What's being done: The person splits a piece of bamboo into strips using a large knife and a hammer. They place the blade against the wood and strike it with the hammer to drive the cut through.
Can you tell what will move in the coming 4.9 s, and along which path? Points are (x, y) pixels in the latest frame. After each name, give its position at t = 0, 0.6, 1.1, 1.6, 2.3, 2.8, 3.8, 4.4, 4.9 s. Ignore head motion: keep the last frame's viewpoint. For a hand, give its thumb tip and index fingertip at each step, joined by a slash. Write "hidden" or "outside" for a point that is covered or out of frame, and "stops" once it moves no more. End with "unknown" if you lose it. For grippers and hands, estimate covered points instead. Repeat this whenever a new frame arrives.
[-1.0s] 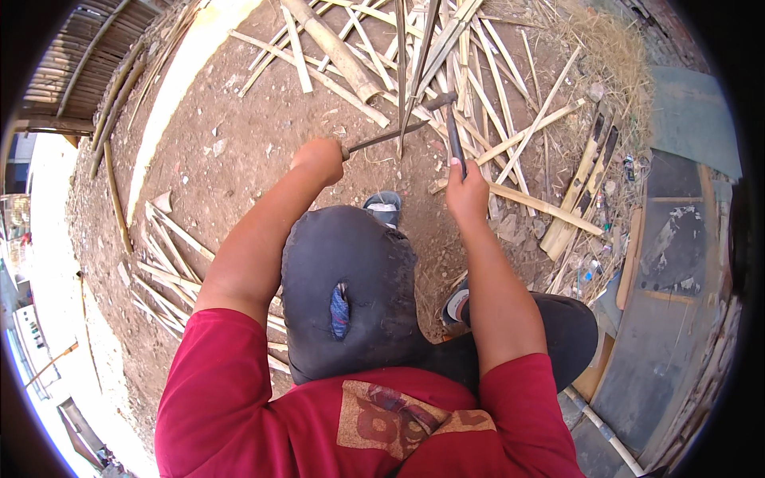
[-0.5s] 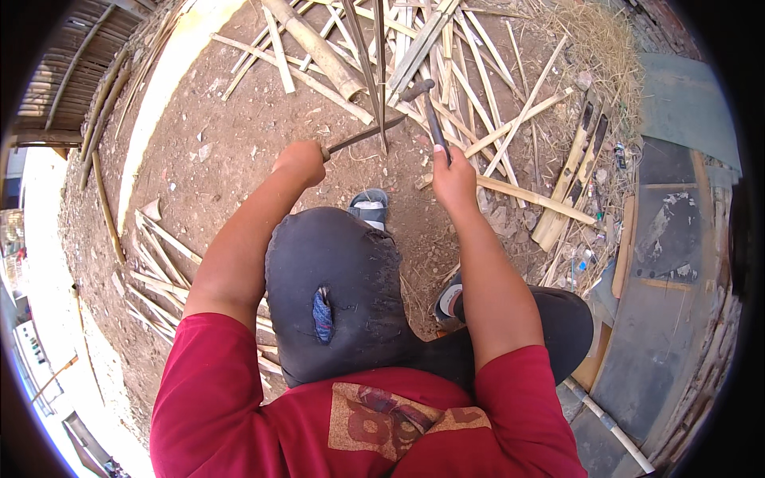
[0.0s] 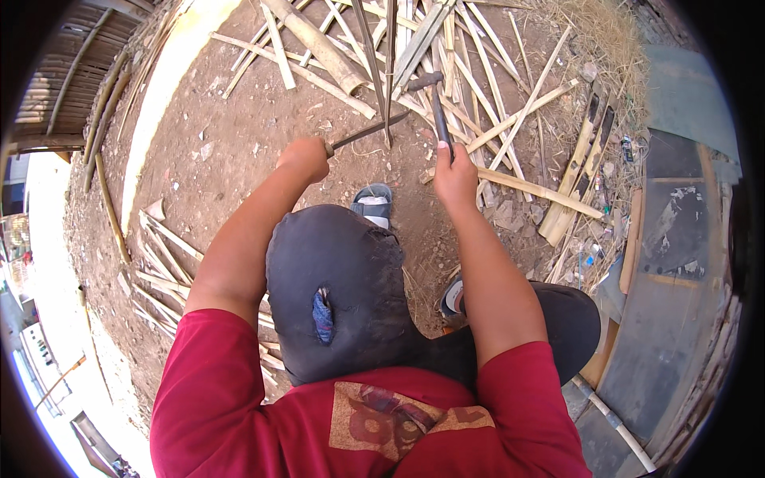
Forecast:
large knife: (365, 131) (368, 131) (370, 133) (368, 135) (370, 141) (368, 143) (362, 147) (362, 156) (351, 152)
hammer: (438, 110) (450, 93) (458, 96) (441, 103) (424, 137) (432, 132) (432, 125) (422, 132) (455, 117)
long bamboo slat: (390, 62) (395, 67) (402, 73) (401, 76) (405, 81) (402, 83) (382, 86) (352, 170) (352, 165)
thin bamboo strip: (371, 60) (381, 65) (391, 68) (388, 73) (387, 77) (381, 79) (331, 79) (233, 198) (281, 185)
left hand: (318, 163)/(319, 159) (322, 161)/(322, 157) (323, 159)/(325, 156) (320, 162)/(325, 158) (324, 166)/(326, 162) (322, 168)/(327, 164) (317, 169)/(323, 166) (332, 194)/(319, 193) (334, 197)/(319, 197)
right hand: (441, 144)/(444, 154) (449, 129)/(446, 141) (450, 134)/(452, 143) (437, 140)/(438, 150) (430, 159)/(436, 169) (431, 158)/(436, 167) (431, 151)/(436, 161) (425, 154)/(429, 165) (456, 140)/(453, 156)

